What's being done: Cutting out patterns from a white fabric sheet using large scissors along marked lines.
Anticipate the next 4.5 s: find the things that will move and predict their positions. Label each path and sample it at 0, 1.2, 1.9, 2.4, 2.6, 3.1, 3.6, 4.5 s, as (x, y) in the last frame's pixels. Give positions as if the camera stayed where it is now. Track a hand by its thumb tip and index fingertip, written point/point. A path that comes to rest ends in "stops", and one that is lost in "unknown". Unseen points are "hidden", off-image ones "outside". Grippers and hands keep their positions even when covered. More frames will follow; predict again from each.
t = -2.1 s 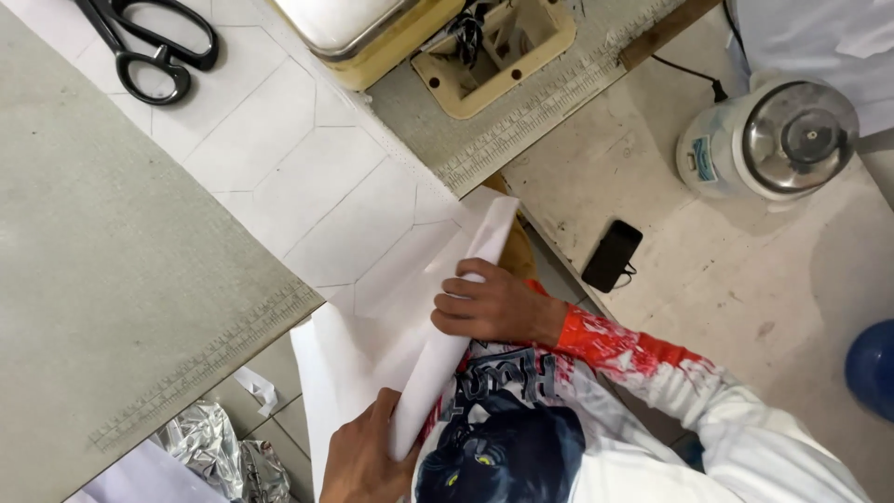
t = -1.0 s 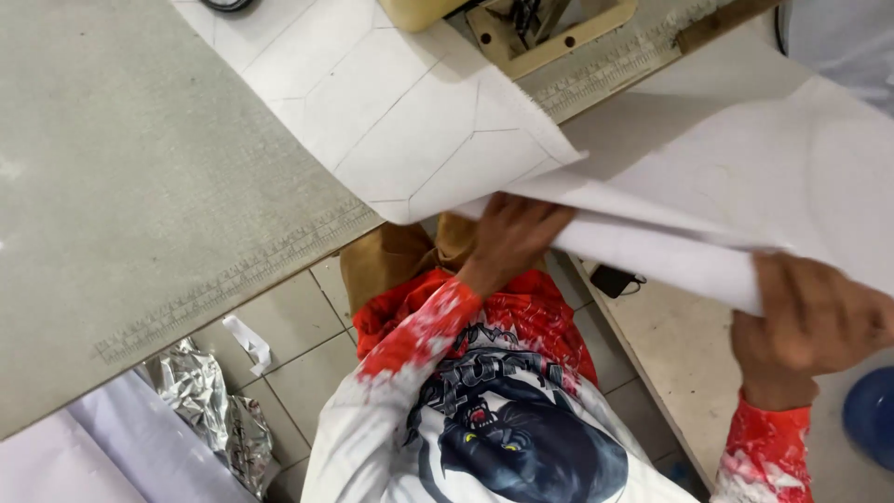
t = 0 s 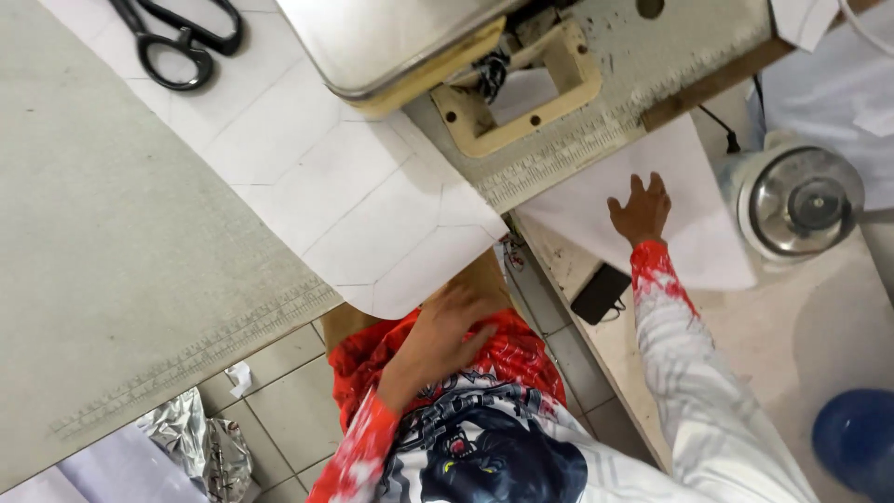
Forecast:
rolled plain white fabric sheet: (668, 203) (585, 241) stops
white fabric strip with marked patterns: (265, 133) (134, 105) (20, 85) (1, 95) (1, 95) (1, 95) (1, 95) outside
large black scissors: (151, 25) outside outside (5, 271) (71, 262) (228, 253) (425, 238) (452, 284)
left hand: (494, 331)/(500, 316) (116, 90)/(67, 29) outside (179, 293)/(144, 319) (217, 261)/(153, 318) (283, 285)/(261, 306) (257, 240)/(273, 228) (222, 195)/(176, 82)
right hand: (608, 200)/(634, 176) (311, 328)/(267, 264) (248, 221)/(183, 186) (168, 332)/(130, 272) (266, 323)/(232, 275) (316, 312)/(282, 238) (458, 356)/(458, 247) (498, 363)/(485, 283)

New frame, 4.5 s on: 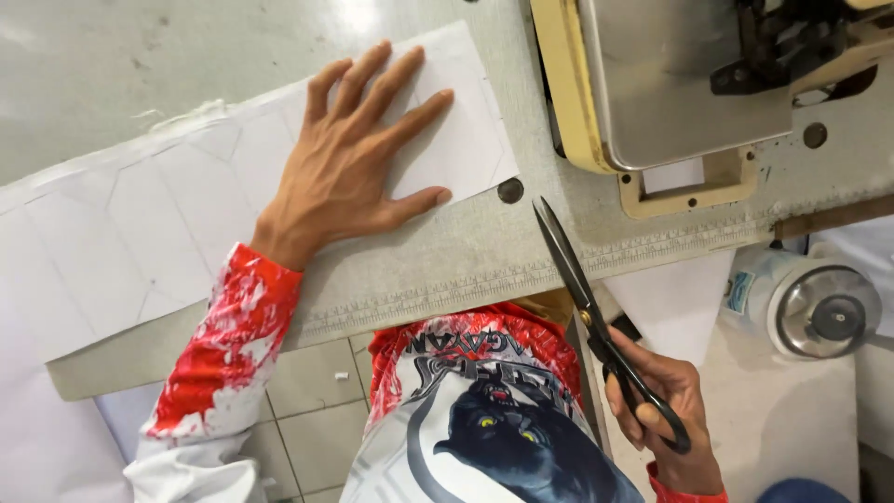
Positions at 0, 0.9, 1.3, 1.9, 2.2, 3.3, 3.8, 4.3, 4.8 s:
white fabric strip with marked patterns: (237, 196) (275, 273) (287, 258) (294, 251) (297, 250) (307, 243) (306, 243) (307, 244) (302, 249)
large black scissors: (594, 321) (552, 317) (551, 315) (556, 324) (556, 325) (558, 331) (553, 320) (554, 325) (548, 314)
left hand: (451, 196)/(450, 91) (457, 254)/(422, 177) (451, 253)/(421, 178) (449, 251)/(422, 177) (450, 250)/(422, 179) (451, 251)/(425, 180) stops
right hand: (639, 404)/(612, 326) (595, 408)/(575, 331) (583, 401)/(573, 330) (584, 414)/(578, 340) (579, 419)/(578, 342) (583, 426)/(582, 348) (577, 408)/(575, 337) (575, 416)/(577, 340) (571, 402)/(571, 330)

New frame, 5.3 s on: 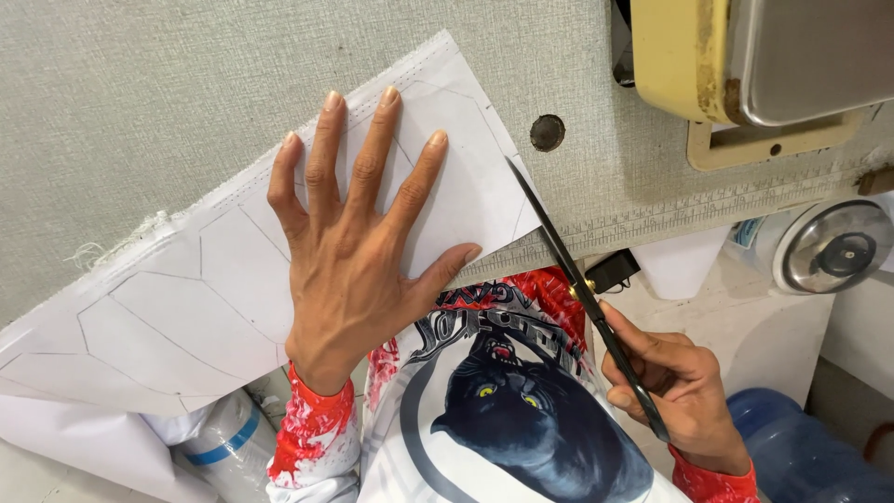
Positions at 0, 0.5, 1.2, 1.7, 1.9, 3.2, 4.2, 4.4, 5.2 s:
white fabric strip with marked patterns: (271, 260) (276, 261) (283, 264) (284, 264) (285, 263) (282, 277) (286, 280) (288, 284) (258, 300)
large black scissors: (583, 289) (578, 283) (574, 282) (572, 282) (572, 280) (565, 271) (563, 268) (558, 255) (572, 241)
left hand: (479, 245)/(441, 138) (484, 248)/(448, 142) (487, 257)/(452, 151) (487, 256)/(454, 154) (488, 259)/(456, 157) (494, 273)/(462, 169) (495, 279)/(469, 175) (499, 285)/(473, 182) (498, 295)/(480, 189)
right hand: (603, 394)/(606, 305) (599, 386)/(604, 301) (598, 390)/(597, 301) (585, 390)/(595, 304) (594, 389)/(596, 303) (584, 384)/(589, 292) (577, 376)/(585, 286) (575, 371)/(581, 276) (589, 354)/(598, 262)

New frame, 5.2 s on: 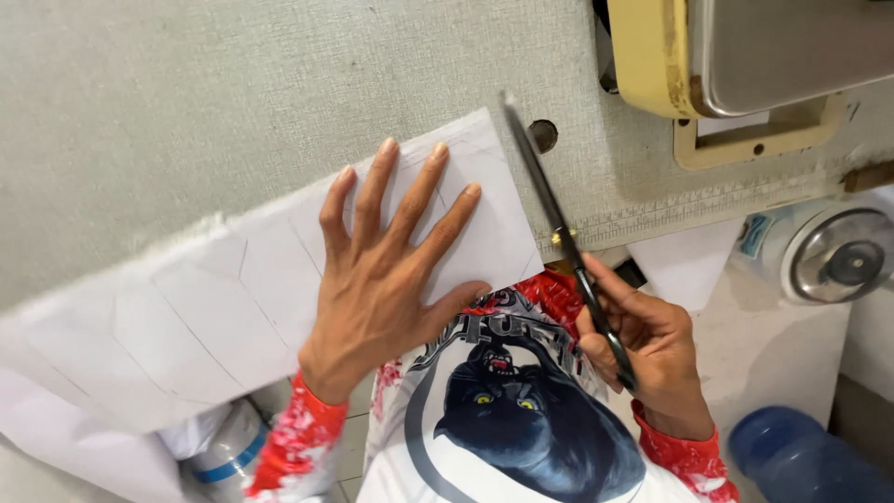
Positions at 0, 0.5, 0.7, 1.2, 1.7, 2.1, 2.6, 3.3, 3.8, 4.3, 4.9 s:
white fabric strip with marked patterns: (272, 286) (221, 106) (217, 94) (220, 97) (226, 100) (234, 99) (239, 102) (251, 108) stops
large black scissors: (564, 238) (615, 247) (623, 291) (594, 287) (590, 284) (581, 281) (565, 258) (558, 253) stops
thin white fabric offcut: hidden (577, 97) (601, 154) stops
left hand: (493, 285)/(475, 186) (435, 188)/(451, 130) (451, 158)/(455, 88) (450, 160)/(456, 88) (455, 198)/(448, 70) (474, 179)/(470, 84) (478, 176)/(475, 76) (484, 172)/(476, 67) stops
right hand: (583, 344)/(590, 257) (628, 351)/(642, 266) (645, 384)/(646, 304) (665, 383)/(621, 302) (662, 369)/(616, 296) (640, 377)/(605, 296) (597, 362)/(589, 280) (582, 356)/(582, 274) (575, 354)/(580, 274) (574, 362)/(580, 275) (571, 361)/(581, 276)

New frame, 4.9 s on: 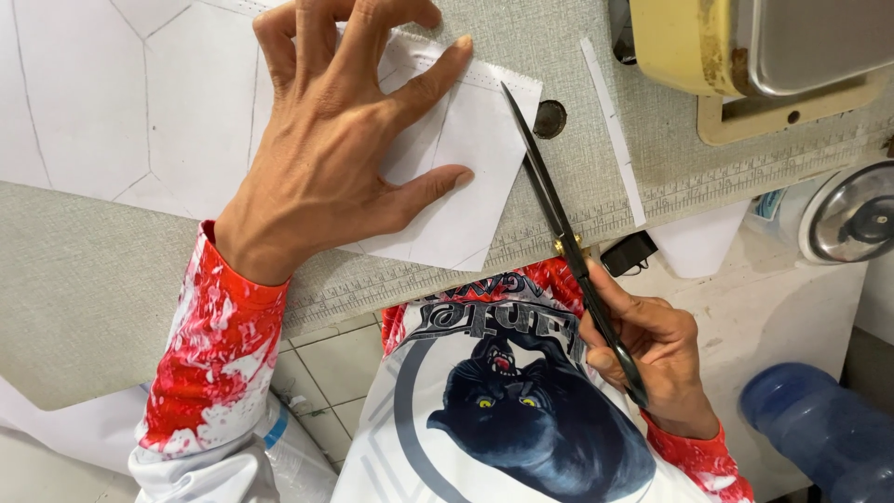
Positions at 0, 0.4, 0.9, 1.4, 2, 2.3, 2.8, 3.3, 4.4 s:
white fabric strip with marked patterns: (223, 119) (225, 117) (228, 117) (229, 115) (229, 113) (227, 114) (131, 120) (138, 159) (234, 237)
large black scissors: (568, 243) (568, 243) (567, 244) (566, 243) (562, 231) (560, 226) (590, 245) (601, 239) (582, 276)
left hand: (486, 167)/(474, 48) (486, 168)/(475, 46) (487, 170)/(477, 47) (489, 169)/(478, 45) (492, 175)/(481, 47) (490, 181)/(483, 47) (394, 113)/(296, 27) (412, 163)/(314, 7) (444, 176)/(383, 71)
right hand: (589, 361)/(596, 268) (587, 359)/(593, 268) (581, 359)/(591, 269) (579, 355)/(594, 272) (577, 347)/(591, 257) (575, 337)/(588, 251) (615, 353)/(620, 262) (630, 347)/(631, 254) (618, 372)/(611, 293)

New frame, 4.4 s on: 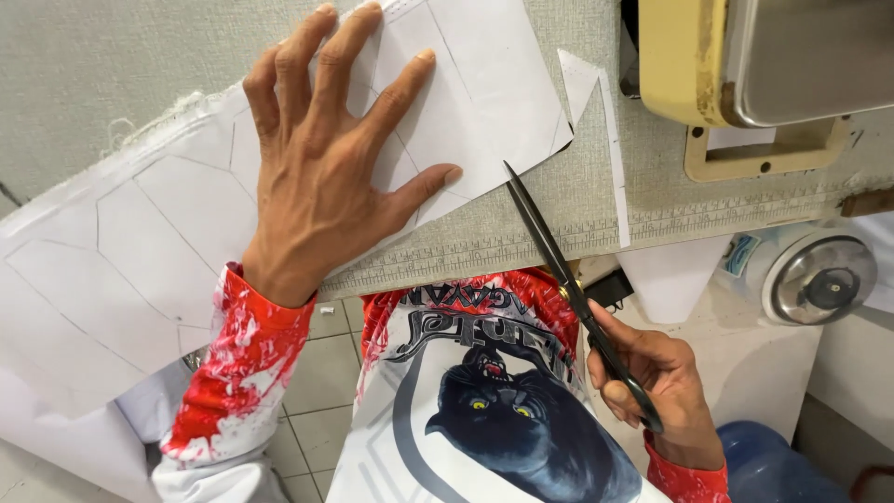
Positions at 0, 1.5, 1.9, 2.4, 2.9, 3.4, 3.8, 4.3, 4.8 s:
white fabric strip with marked patterns: (265, 189) (265, 191) (275, 186) (280, 175) (284, 175) (286, 170) stops
large black scissors: (571, 289) (589, 284) (598, 310) (575, 299) (571, 293) (571, 292) (571, 294) (571, 292) (569, 283)
left hand: (467, 165)/(428, 62) (472, 159)/(429, 46) (479, 168)/(451, 48) (466, 178)/(436, 69) stops
right hand: (596, 384)/(597, 307) (614, 382)/(614, 305) (629, 409)/(623, 330) (599, 403)/(601, 324) (591, 393)/(595, 317) (585, 395)/(594, 315) (586, 396)/(594, 315) (586, 391)/(593, 314) (585, 385)/(593, 304)

